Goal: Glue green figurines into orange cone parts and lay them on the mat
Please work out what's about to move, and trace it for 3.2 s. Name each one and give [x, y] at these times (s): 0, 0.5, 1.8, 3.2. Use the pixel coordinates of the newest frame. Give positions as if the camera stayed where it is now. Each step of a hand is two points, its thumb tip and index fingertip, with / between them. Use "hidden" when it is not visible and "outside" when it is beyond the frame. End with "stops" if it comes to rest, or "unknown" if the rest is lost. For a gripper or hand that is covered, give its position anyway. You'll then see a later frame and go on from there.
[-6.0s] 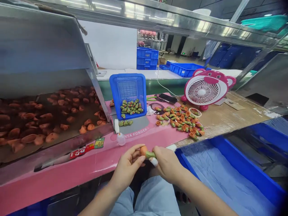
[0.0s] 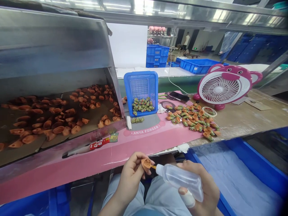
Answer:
right hand: [181, 189]/[182, 168] [178, 189]/[180, 167] [176, 187]/[177, 168] [176, 182]/[178, 166]

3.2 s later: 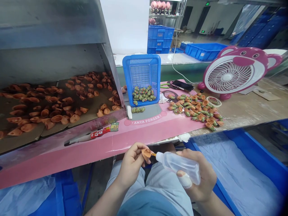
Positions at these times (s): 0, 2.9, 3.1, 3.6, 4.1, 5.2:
clear glue bottle with orange nozzle: [178, 165] [135, 121] stops
orange cone part: [146, 154] hidden [118, 151] [135, 154] [137, 159] [142, 161]
green figurine: [141, 109] [138, 109] [142, 111] [131, 154] [134, 160] [140, 160]
right hand: [178, 170]/[180, 154] [140, 107]/[142, 107] [142, 109]/[144, 109] [145, 160]/[144, 152] [148, 163]/[143, 158] [156, 161]/[148, 157]

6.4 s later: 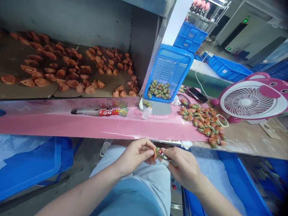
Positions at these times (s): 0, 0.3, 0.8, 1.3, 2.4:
orange cone part: [154, 154] [155, 152] [156, 147] [157, 145] [156, 144]
left hand: [156, 151]/[156, 150] [155, 148]/[157, 145] [157, 149]/[158, 150] [161, 153]/[161, 143] [159, 149]/[159, 141]
right hand: [166, 159]/[161, 153] [165, 158]/[165, 151] [167, 151]/[166, 147] [167, 157]/[165, 151] [162, 153]/[161, 149]

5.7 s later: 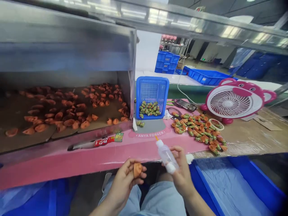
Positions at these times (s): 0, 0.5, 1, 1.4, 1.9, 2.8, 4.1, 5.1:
clear glue bottle with orange nozzle: [166, 156] [188, 194] [182, 205] [178, 202] [176, 202] [175, 196] [175, 193] [173, 194]
orange cone part: [137, 170] [144, 174] [145, 178] [144, 178] [144, 177] [142, 173] [144, 175] [144, 176]
left hand: [142, 169]/[140, 165] [148, 169]/[146, 169] [148, 174]/[148, 174] [147, 173]/[147, 173] [147, 173]/[147, 173] [145, 169]/[144, 169] [146, 172]/[146, 172] [146, 172]/[146, 173]
right hand: [167, 163]/[169, 152] [185, 203]/[186, 177] [179, 210]/[182, 186] [177, 207]/[179, 184] [176, 206]/[177, 185] [176, 199]/[176, 184] [175, 196]/[176, 184] [173, 197]/[173, 183]

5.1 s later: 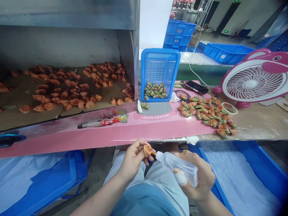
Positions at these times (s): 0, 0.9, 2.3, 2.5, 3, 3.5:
clear glue bottle with orange nozzle: [178, 166] [148, 125] [132, 116] stops
orange cone part: [148, 151] [134, 133] [140, 144] [142, 147] [143, 149] [144, 151]
green figurine: [146, 107] [146, 107] [148, 142] [150, 145] [150, 149] [149, 151]
left hand: [150, 148]/[150, 148] [137, 131]/[137, 130] [141, 141]/[141, 143] [143, 145]/[144, 147] [145, 146]/[145, 149] [147, 149]/[147, 150]
right hand: [176, 169]/[177, 157] [146, 130]/[149, 122] [152, 147]/[151, 140] [153, 150]/[151, 144] [155, 154]/[148, 149] [156, 155]/[149, 151]

